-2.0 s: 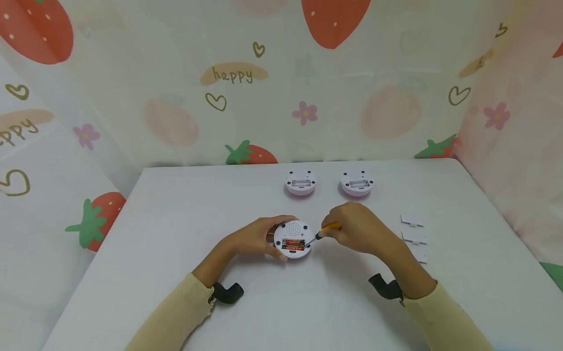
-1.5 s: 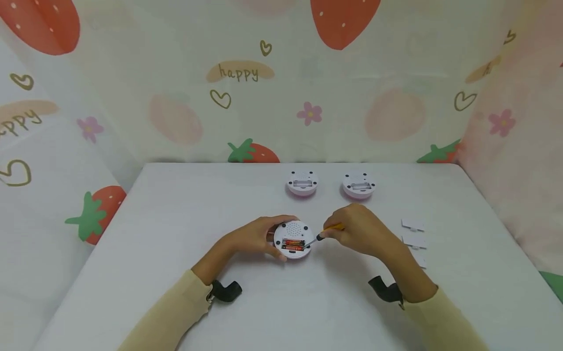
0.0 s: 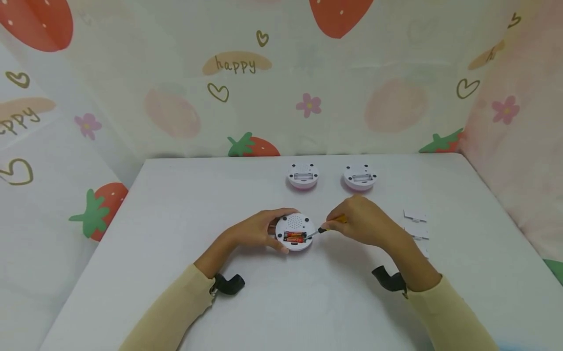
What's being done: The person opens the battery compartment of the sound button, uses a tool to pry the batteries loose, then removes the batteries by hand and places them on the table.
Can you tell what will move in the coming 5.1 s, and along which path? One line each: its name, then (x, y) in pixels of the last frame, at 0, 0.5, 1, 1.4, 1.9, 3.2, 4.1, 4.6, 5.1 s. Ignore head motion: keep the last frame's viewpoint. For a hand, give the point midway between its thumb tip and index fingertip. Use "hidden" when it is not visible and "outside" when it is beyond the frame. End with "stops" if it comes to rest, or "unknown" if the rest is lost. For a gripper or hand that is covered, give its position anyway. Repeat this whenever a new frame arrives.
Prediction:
yellow-handled screwdriver: (328, 226) (330, 228) (337, 230) (330, 240) (322, 269) (305, 286) stops
right hand: (318, 224) (324, 231) (332, 234) (325, 243) (317, 267) (302, 281) (305, 253) (303, 229) (300, 230)

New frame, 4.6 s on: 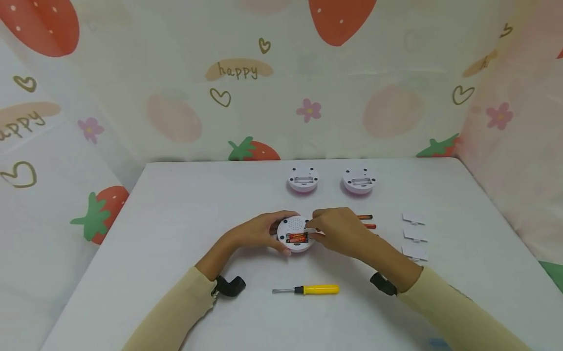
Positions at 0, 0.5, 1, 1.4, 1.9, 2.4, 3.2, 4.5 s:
orange and black battery: (297, 236) (297, 236) (310, 233) (330, 234) (352, 236) (365, 247) (369, 249) hidden
right hand: (304, 231) (301, 232) (312, 232) (332, 234) (353, 236) (364, 243) (367, 247) (306, 233)

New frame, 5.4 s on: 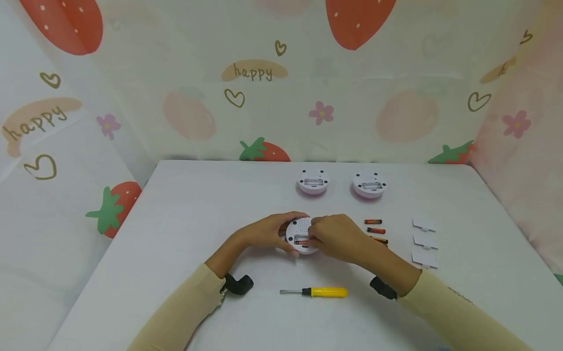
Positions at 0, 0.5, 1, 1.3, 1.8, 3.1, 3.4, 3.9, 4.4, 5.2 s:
round white sound button: (304, 236) (305, 235) (304, 236) (305, 235) (305, 236) (305, 235) (305, 235) (305, 235) (304, 235) (294, 216)
orange and black battery: (304, 243) (306, 239) (325, 234) (341, 237) (360, 243) (378, 263) (380, 263) (380, 265) hidden hidden
left hand: (299, 231) (299, 231) (300, 231) (299, 231) (300, 231) (300, 230) (300, 230) (300, 231) (299, 230) (289, 213)
right hand: (306, 239) (308, 238) (326, 234) (341, 237) (360, 245) (376, 259) (378, 261) (371, 258) (333, 235) (301, 217)

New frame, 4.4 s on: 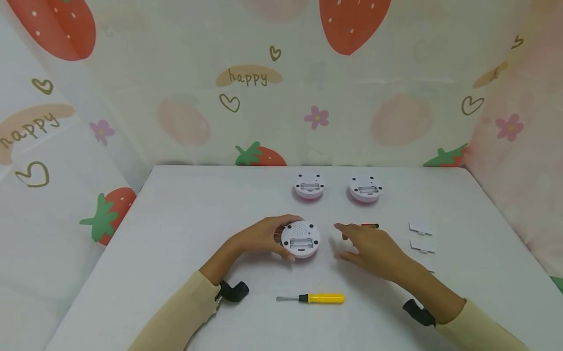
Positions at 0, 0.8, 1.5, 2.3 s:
round white sound button: (301, 239) (290, 220) (269, 192) (262, 193)
left hand: (295, 234) (285, 217) (264, 190) (257, 191)
right hand: (329, 239) (297, 221) (278, 195) (267, 202)

